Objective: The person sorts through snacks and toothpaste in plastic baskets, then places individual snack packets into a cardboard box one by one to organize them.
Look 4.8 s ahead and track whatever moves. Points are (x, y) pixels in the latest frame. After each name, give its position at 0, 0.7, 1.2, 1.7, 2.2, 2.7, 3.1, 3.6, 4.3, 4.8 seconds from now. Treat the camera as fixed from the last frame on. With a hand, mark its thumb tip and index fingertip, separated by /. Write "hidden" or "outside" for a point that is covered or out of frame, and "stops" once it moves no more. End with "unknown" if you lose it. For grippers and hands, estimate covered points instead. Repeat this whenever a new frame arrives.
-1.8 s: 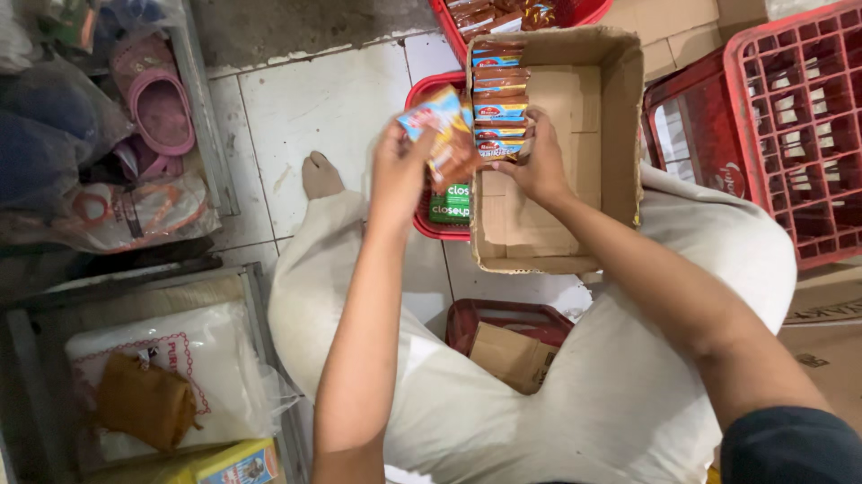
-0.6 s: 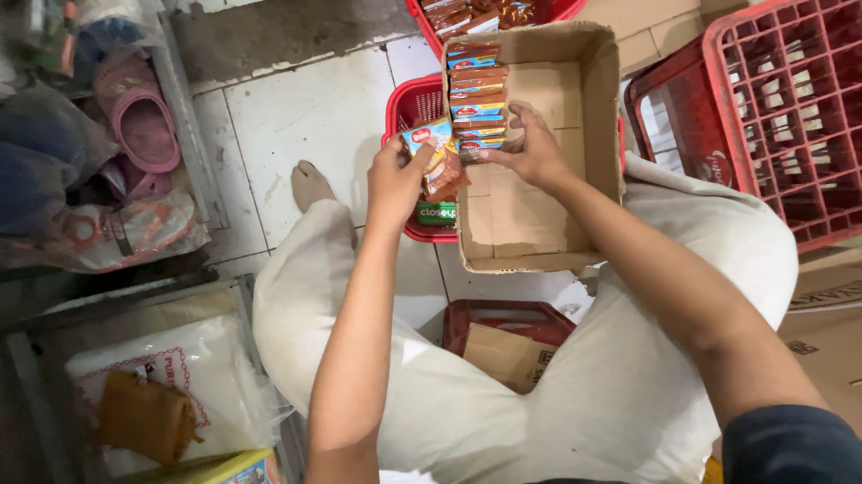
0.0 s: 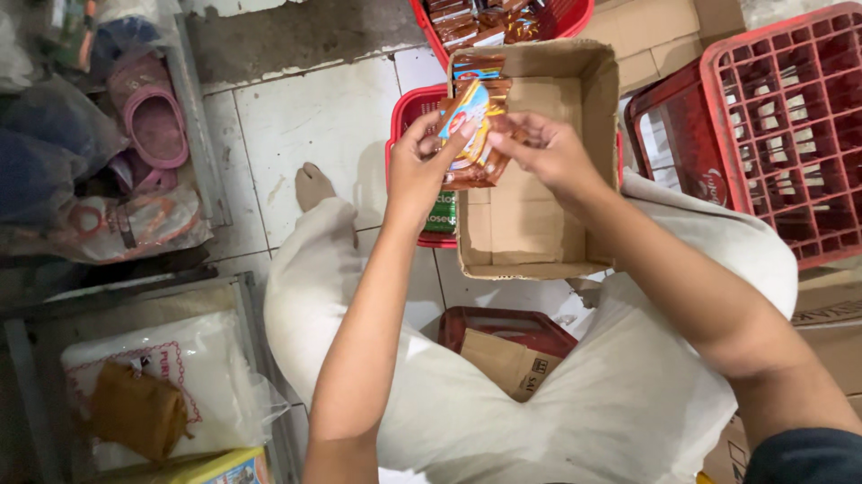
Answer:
brown and blue Malkist snack packet: (477, 134) (494, 177) (490, 171) (487, 169) (486, 171) (486, 170) (489, 171) (488, 169) hidden hidden
brown and blue Malkist snack packet: (453, 132) (415, 139) (422, 145) (427, 144) (430, 144) (432, 142) (435, 144) (434, 145) (490, 161) (483, 176)
left hand: (465, 132)/(455, 115) (405, 133)/(400, 120) (414, 135)/(411, 123) (418, 136)/(415, 122) (422, 135)/(418, 122) (424, 132)/(420, 121) (426, 134)/(422, 120) (425, 133)/(422, 120) (461, 145)/(466, 125) (456, 174)/(469, 149)
right hand: (496, 141)/(497, 128) (497, 185)/(498, 169) (491, 174)/(514, 163) (489, 165)/(519, 125) (495, 161)/(517, 128) (501, 153)/(515, 129) (485, 185)/(508, 152) (490, 176)/(505, 156) (501, 167)/(504, 153) (490, 180)/(510, 167)

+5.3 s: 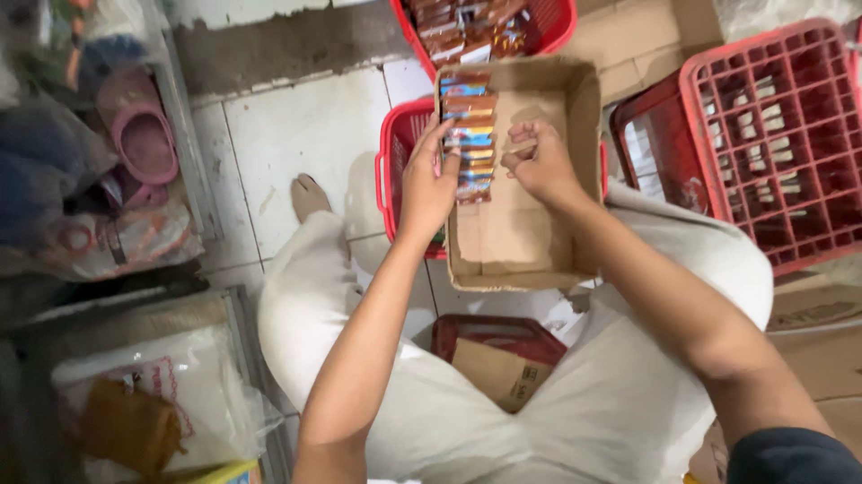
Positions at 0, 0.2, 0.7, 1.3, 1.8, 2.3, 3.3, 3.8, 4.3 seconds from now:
bunch of Malkist snack packets: hidden hidden hidden (426, 21) (436, 24) (456, 19) (578, 86) (515, 123) (520, 114)
left hand: (455, 152)/(449, 120) (460, 125)/(450, 78) (398, 79)/(409, 14) (438, 123)/(416, 62) (439, 119)/(416, 66) (445, 117)/(416, 68) (497, 144)/(498, 109) (485, 129)/(482, 112) (494, 136)/(492, 109)
right hand: (505, 160)/(513, 137) (521, 94)/(526, 70) (455, 54)/outside (424, 54)/(403, 37) (459, 57)/(429, 41) (473, 63)/(451, 24) (621, 89)/(602, 65) (553, 136)/(548, 90) (541, 121)/(531, 97)

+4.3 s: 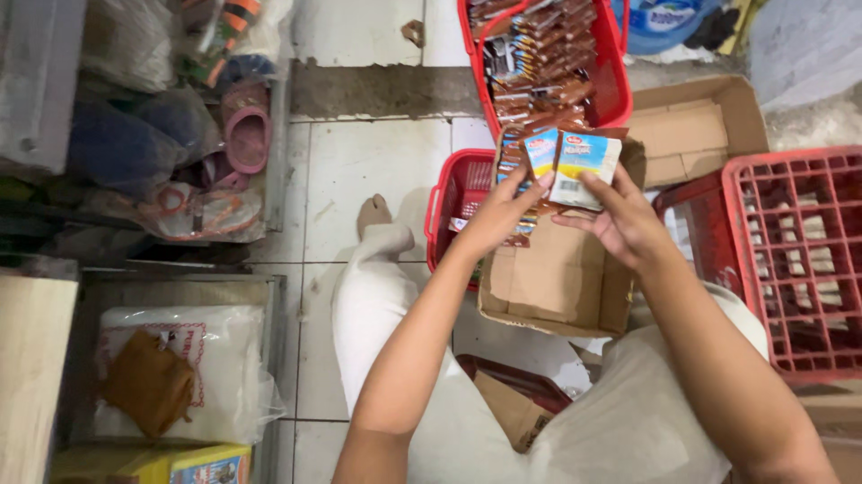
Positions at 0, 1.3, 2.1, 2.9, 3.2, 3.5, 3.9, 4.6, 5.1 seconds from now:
bunch of Malkist snack packets: (571, 168) (555, 173) (545, 173) (480, 142) (505, 159) (536, 189) (456, 164) (449, 173) (456, 172)
brown and blue Malkist snack packet: hidden hidden hidden hidden hidden (555, 197) (558, 203) (510, 234) (512, 231)
left hand: (546, 182)/(545, 160) (513, 165)/(524, 156) (523, 183)/(511, 168) (472, 154)/(468, 152) (501, 173)/(491, 162) (532, 200)/(525, 188) (453, 164)/(449, 167) (444, 170)/(442, 173) (451, 171)/(450, 174)
right hand: (591, 176)/(583, 155) (604, 166)/(566, 163) (586, 174)/(574, 156) (576, 185)/(604, 172) (575, 175)/(573, 156) (558, 197)/(558, 177) (562, 208)/(565, 202) (510, 246)/(533, 216) (509, 238)/(529, 212)

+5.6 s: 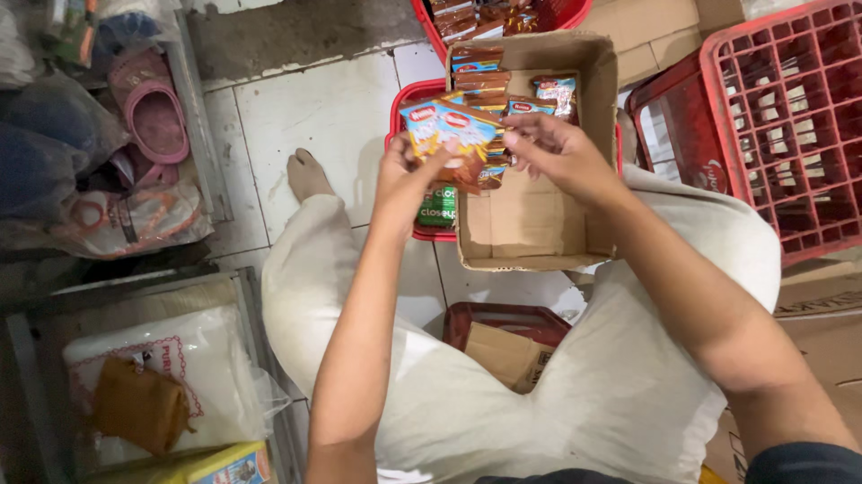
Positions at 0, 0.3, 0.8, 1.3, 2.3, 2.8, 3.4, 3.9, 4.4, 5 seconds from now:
bunch of Malkist snack packets: (451, 138) (456, 144) (403, 122) (406, 117) (462, 151) (455, 153) (410, 128) (418, 133) (454, 174) (453, 169)
brown and blue Malkist snack packet: (467, 142) (500, 148) (497, 176) (492, 179) hidden hidden hidden hidden hidden hidden
brown and blue Malkist snack packet: hidden hidden hidden hidden (493, 151) (490, 161) (502, 170) (489, 185) (496, 185) (498, 178)
left hand: (452, 144)/(432, 136) (455, 141)/(454, 139) (392, 114)/(396, 112) (399, 110)/(404, 110) (486, 141)/(469, 122) (471, 130)/(474, 119) (400, 104)/(410, 102) (412, 119)/(419, 117) (451, 148)/(448, 153) (456, 145)/(456, 147)
right hand: (513, 142)/(507, 125) (520, 142)/(518, 127) (503, 184)/(518, 172) (491, 182)/(521, 162) (504, 134)/(497, 127) (518, 130)/(517, 142) (526, 148)/(524, 158) (490, 199)/(516, 170) (486, 196)/(506, 157) (493, 201)/(514, 136)

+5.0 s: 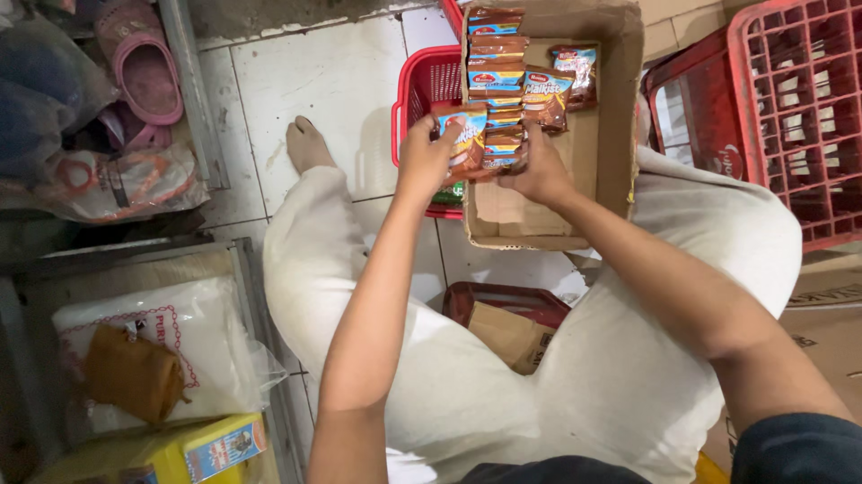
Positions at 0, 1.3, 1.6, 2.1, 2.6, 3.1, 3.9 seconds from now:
bunch of Malkist snack packets: (462, 141) (493, 187) (494, 172) (490, 174) (488, 171) (488, 171) hidden
brown and blue Malkist snack packet: (545, 98) (545, 98) (545, 98) (545, 98) (545, 98) (565, 68) (516, 144)
left hand: (462, 119)/(461, 122) (467, 135)/(469, 113) (466, 137)/(470, 116) (455, 132)/(462, 107) (455, 102)/(466, 86) (460, 98)/(461, 85) (493, 154)/(482, 135)
right hand: (496, 181)/(521, 113) (498, 198)/(506, 181) (499, 183)/(521, 170) (505, 187)/(522, 159) (534, 117)/(568, 106) (547, 93)/(554, 88) (525, 160)/(528, 168)

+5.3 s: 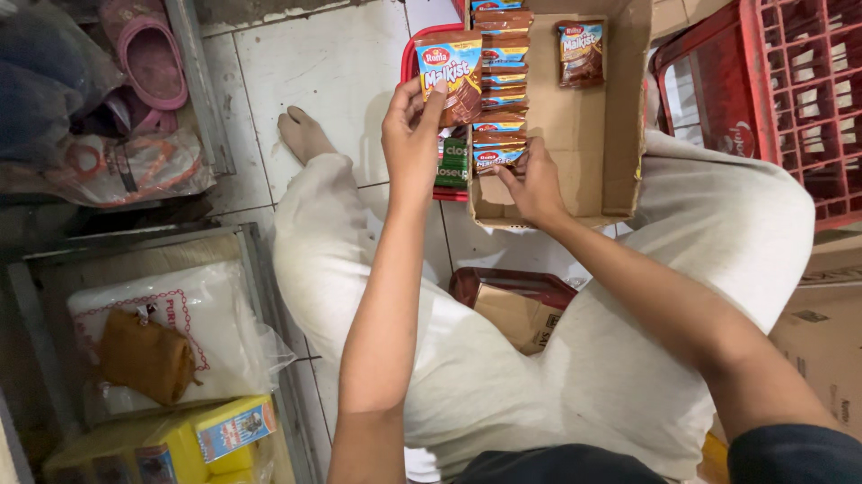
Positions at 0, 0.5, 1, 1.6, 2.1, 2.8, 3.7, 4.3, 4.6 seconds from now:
brown and blue Malkist snack packet: (450, 78) (459, 81) (525, 114) (505, 169) stops
brown and blue Malkist snack packet: (580, 54) (580, 54) (580, 54) (580, 54) (580, 54) (580, 54) (580, 54) (577, 59) (548, 80)
left hand: (439, 87)/(437, 79) (446, 92)/(446, 83) (501, 120)/(499, 111) (473, 165)/(467, 134) (489, 192)/(477, 137) (480, 186)/(469, 147) (513, 123)/(504, 82) (503, 126)/(491, 84) (498, 128)/(483, 86)
right hand: (494, 167)/(520, 153) (533, 165)/(533, 135) (527, 129)/(523, 112) (506, 182)/(530, 158) (495, 179)/(520, 134) (495, 176)/(527, 121) (564, 126)/(561, 79) (535, 133)/(541, 90) (531, 138)/(532, 107)

